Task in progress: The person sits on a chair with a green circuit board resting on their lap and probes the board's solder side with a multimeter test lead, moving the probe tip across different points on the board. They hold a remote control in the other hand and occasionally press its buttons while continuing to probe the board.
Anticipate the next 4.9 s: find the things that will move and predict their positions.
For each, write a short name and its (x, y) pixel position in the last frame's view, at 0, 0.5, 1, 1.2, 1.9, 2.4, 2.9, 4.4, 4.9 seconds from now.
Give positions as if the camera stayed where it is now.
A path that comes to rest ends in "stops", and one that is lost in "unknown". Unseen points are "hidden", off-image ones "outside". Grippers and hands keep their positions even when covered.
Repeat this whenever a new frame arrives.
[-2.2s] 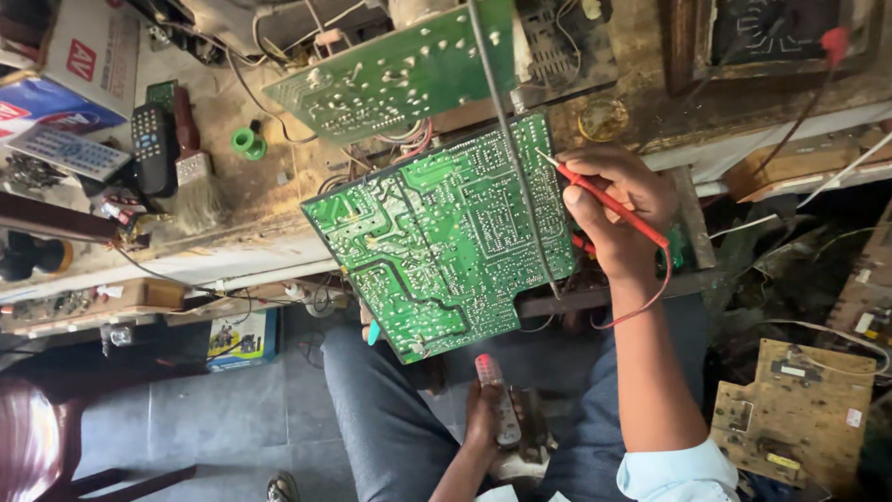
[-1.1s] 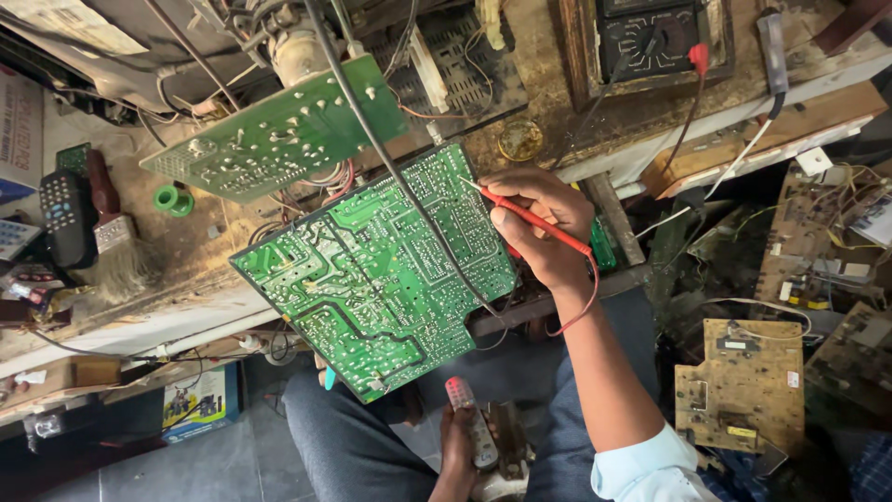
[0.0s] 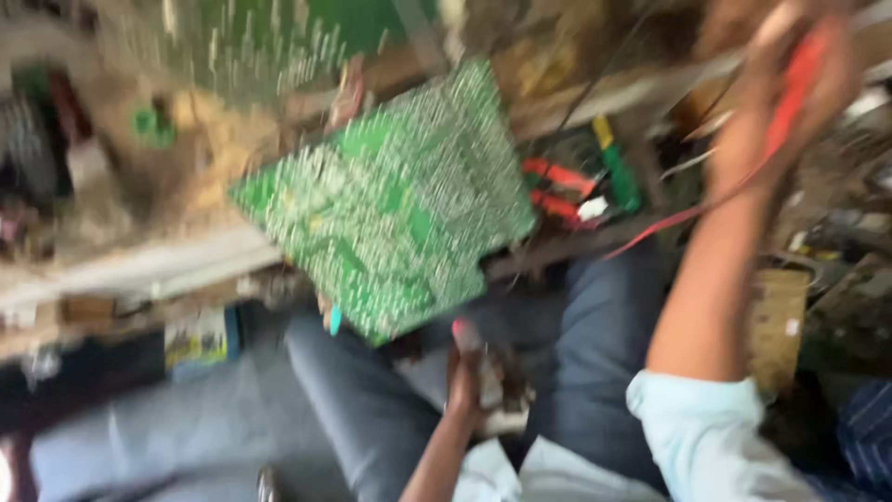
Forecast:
red multimeter test probe: (794, 86) (774, 31) outside outside (761, 135) (645, 248) (593, 172) (570, 192) (571, 192)

